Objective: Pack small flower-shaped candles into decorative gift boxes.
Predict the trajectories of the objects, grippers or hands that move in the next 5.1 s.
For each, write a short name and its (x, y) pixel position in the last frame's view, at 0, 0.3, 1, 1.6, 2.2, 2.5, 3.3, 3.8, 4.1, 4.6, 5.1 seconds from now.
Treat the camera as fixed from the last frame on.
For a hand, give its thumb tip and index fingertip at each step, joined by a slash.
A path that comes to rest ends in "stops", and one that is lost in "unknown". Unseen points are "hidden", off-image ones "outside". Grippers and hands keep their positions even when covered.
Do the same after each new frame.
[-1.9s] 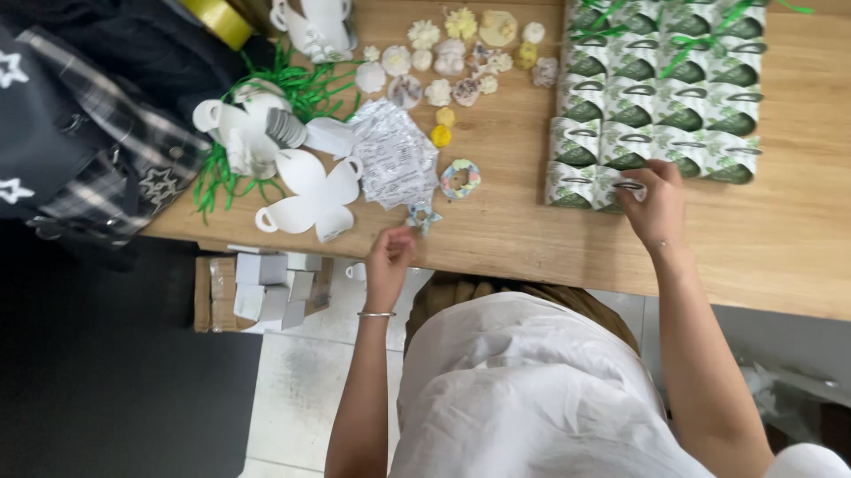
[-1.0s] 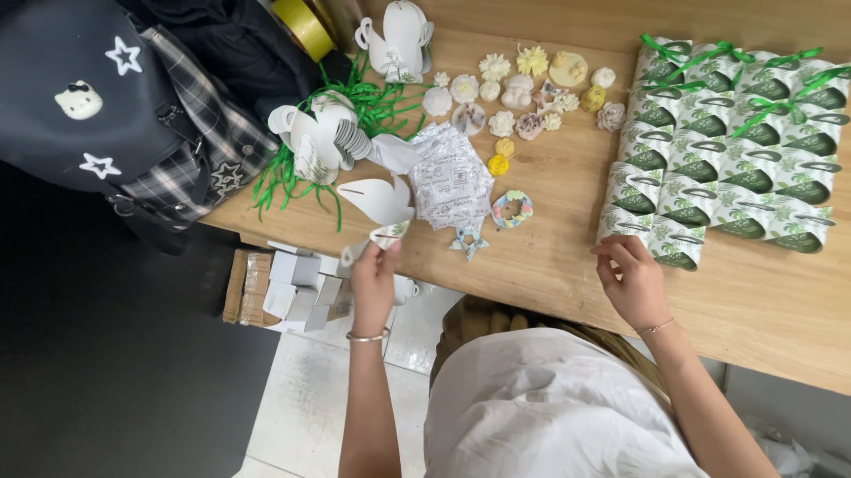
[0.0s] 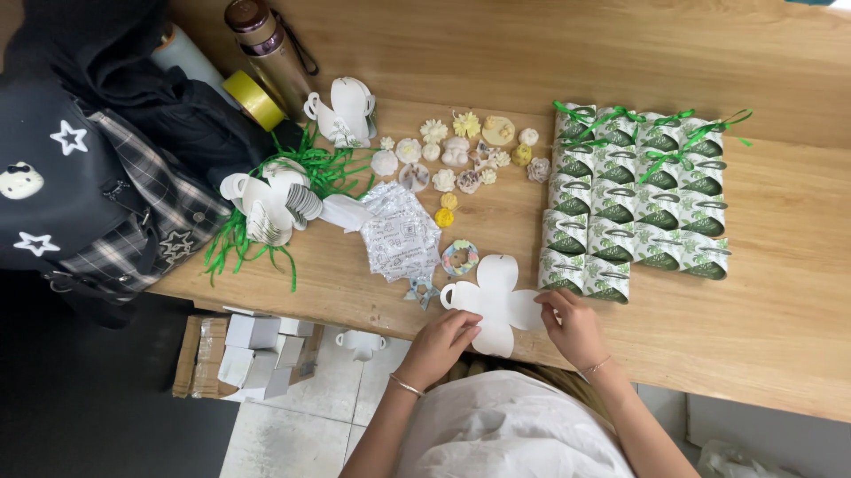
white rose-shaped candle: (444, 179) (444, 179) (444, 179) (444, 179) (444, 179) (444, 179) (444, 179) (503, 184) (517, 200) (523, 199) (528, 210)
translucent printed bag: (402, 242) (402, 242) (402, 242) (402, 242) (402, 242) (402, 242) (402, 242) (402, 242) (402, 242) (401, 230) (416, 269)
left hand: (480, 333)/(479, 322) (471, 328)/(473, 320) (455, 196)/(439, 182) (465, 181)/(439, 174) (407, 245)/(394, 224) (407, 273)/(394, 247) (404, 268)/(390, 246) (406, 268)/(397, 253) (396, 263)/(396, 259) (388, 243)/(377, 242) (423, 270)/(411, 271)
right hand: (545, 307)/(538, 301) (541, 312)/(534, 303) (539, 316)/(532, 309) (539, 321)/(532, 314) (527, 291)/(519, 285) (467, 183)/(476, 174) (443, 189)/(462, 161) (503, 206)/(515, 169) (548, 204)/(538, 180) (548, 212)/(546, 179) (541, 225)/(544, 178)

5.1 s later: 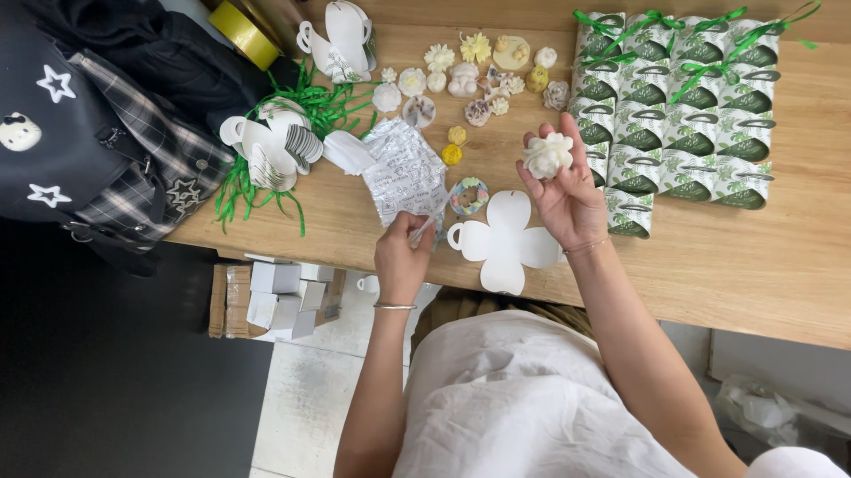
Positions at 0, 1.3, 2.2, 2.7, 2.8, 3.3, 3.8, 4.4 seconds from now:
white rose-shaped candle: (548, 154) (522, 163) (524, 172) (512, 184) (510, 186) (502, 179) (520, 173) (529, 173)
translucent printed bag: (427, 223) (453, 226) (458, 229) (444, 214) (440, 214) (483, 232) (503, 253) (503, 250)
left hand: (433, 224)/(422, 226) (453, 238)/(439, 241) (452, 237)/(446, 236) (437, 221)/(430, 213) (444, 225)/(426, 209) (476, 241)/(436, 195) (507, 242)/(496, 217) (482, 224)/(476, 215)
right hand: (563, 170)/(566, 116) (520, 171)/(530, 153) (514, 172)/(524, 165) (523, 168)/(508, 178) (520, 171)/(507, 178) (490, 191)/(501, 177) (513, 176)/(513, 175) (518, 180)/(528, 173)

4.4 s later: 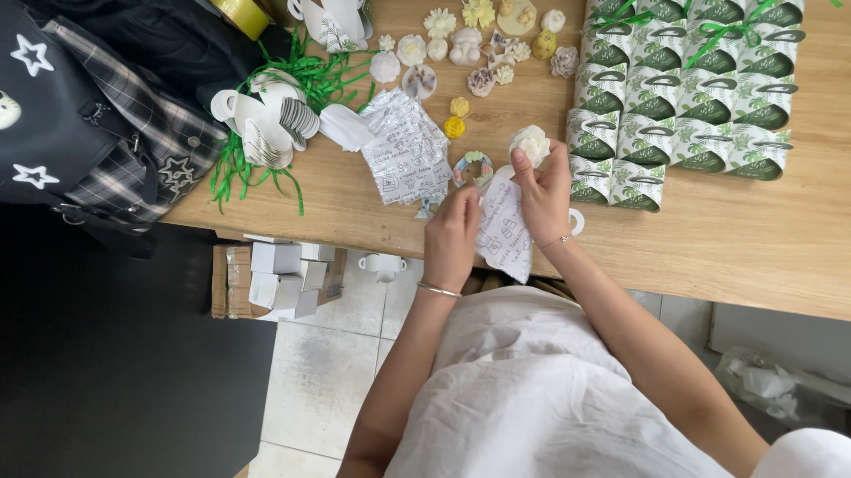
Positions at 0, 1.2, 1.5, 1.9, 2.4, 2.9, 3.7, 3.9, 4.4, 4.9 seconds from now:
white rose-shaped candle: (529, 146) (476, 187) (486, 182) (479, 189) (479, 190) (501, 170) (496, 189) (502, 185) (481, 176) (472, 179)
translucent printed bag: (503, 227) (467, 199) (472, 207) (474, 215) (477, 211) (478, 172) (491, 190) (498, 190) (487, 181) (481, 174)
left hand: (481, 200)/(474, 191) (455, 192)/(457, 174) (458, 188)/(463, 177) (458, 198)/(455, 186) (465, 195)/(462, 191) (477, 186)/(449, 158) (482, 197)/(482, 175) (489, 197)/(488, 176) (472, 185)/(476, 170) (472, 183)/(469, 163)
right hand: (518, 153)/(529, 146) (479, 194)/(469, 186) (482, 191)/(479, 181) (471, 210)/(482, 191) (477, 203)/(481, 206) (506, 180)/(500, 179) (519, 183)/(502, 185) (525, 179)/(518, 180) (561, 152)/(504, 179) (515, 188)/(509, 178)

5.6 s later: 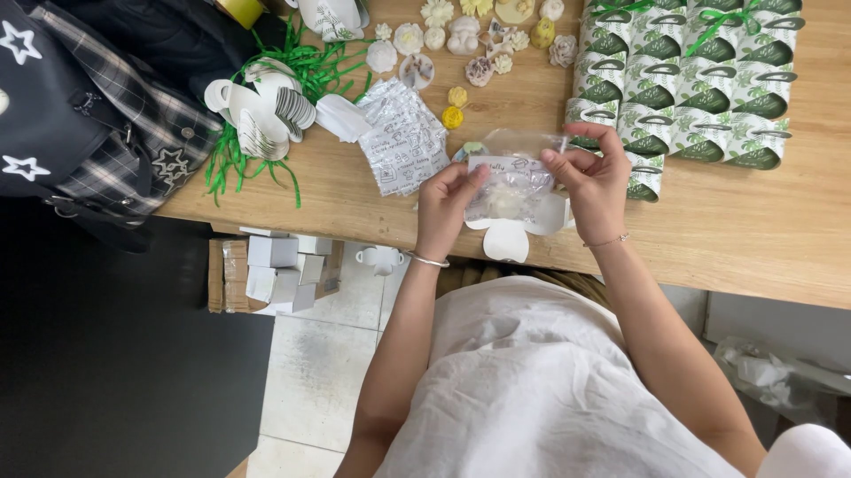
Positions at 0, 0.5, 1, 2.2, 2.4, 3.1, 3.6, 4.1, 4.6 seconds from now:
petal-shaped folding gift box, white inside with green leaf print: (508, 223) (508, 223) (508, 223) (508, 223) (508, 223) (508, 223) (502, 205) (508, 207) (512, 205)
white rose-shaped candle: (505, 200) (505, 188) (511, 200) (509, 192) (509, 197) (515, 235) (512, 208) (513, 212) hidden
translucent printed bag: (513, 186) (506, 182) (520, 191) (509, 191) (509, 197) (512, 234) (508, 209) stops
left hand: (485, 173)/(484, 183) (481, 173)/(478, 179) (527, 223)/(488, 136) (513, 214)/(495, 165) (512, 218)/(487, 176) (512, 252)/(497, 217) (470, 217)/(439, 191) (497, 230)/(477, 199) (509, 237)/(514, 194)
right hand: (548, 155)/(567, 131) (543, 171)/(544, 159) (549, 159)/(552, 159) (535, 183)/(540, 188) (521, 224)/(548, 198) (516, 265)/(501, 219) (509, 227)/(519, 196) (507, 228)/(515, 201) (508, 226)/(510, 199)

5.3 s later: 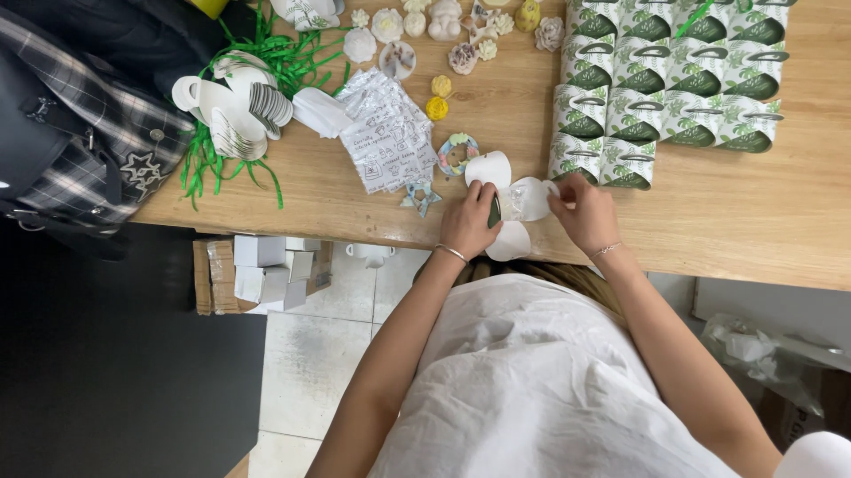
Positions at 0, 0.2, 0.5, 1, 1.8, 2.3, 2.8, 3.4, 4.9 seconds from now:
left hand: (501, 223)/(495, 196) (502, 224)/(491, 191) (502, 221)/(495, 192) (505, 217)/(492, 187) (478, 207)/(479, 172) (499, 214)/(493, 173) (506, 214)/(504, 176) (509, 216)/(508, 176) (501, 211)/(494, 178)
right hand: (550, 197)/(560, 191) (516, 208)/(525, 202) (502, 213)/(509, 200) (507, 209)/(509, 202) (509, 199)/(504, 192) (516, 199)/(512, 192) (520, 201)/(520, 184) (523, 205)/(521, 192) (510, 204)/(510, 195)

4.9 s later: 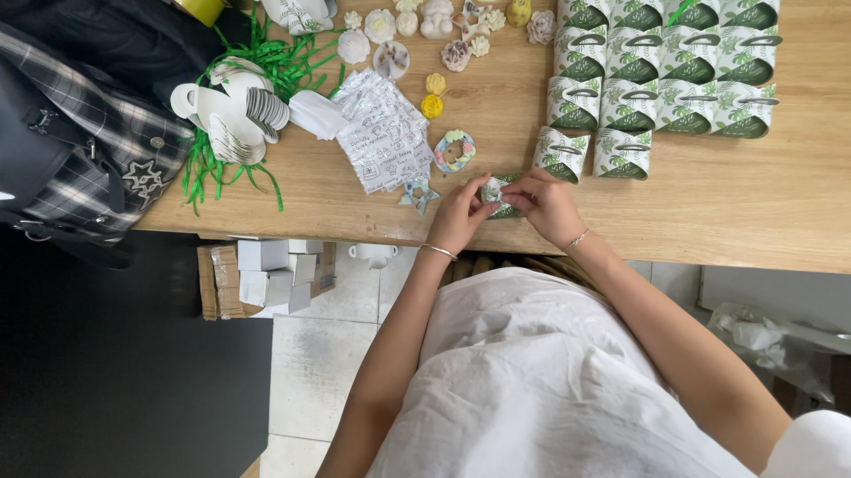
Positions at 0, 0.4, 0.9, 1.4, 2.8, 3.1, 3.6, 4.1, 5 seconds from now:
petal-shaped folding gift box, white inside with green leaf print: (500, 197) (498, 198) (490, 205) (498, 207) (671, 167) stops
translucent printed bag: (388, 149) (388, 149) (388, 149) (388, 149) (388, 149) (388, 149) (388, 149) (424, 154) (484, 218)
left hand: (497, 207)/(490, 174) (496, 207)/(488, 177) (484, 201)/(478, 194) (470, 210)/(474, 215) (436, 182)/(428, 166) (384, 207)/(376, 185) (389, 202)/(380, 189) (407, 190)/(412, 194) (479, 210)/(473, 213)
right hand: (506, 199)/(505, 190) (509, 202)/(508, 196) (493, 211)/(496, 201) (506, 206)/(504, 201) (566, 212)/(562, 204) (516, 237)/(513, 231) (514, 243)/(516, 239) (472, 190)/(477, 159) (501, 199)/(488, 187)

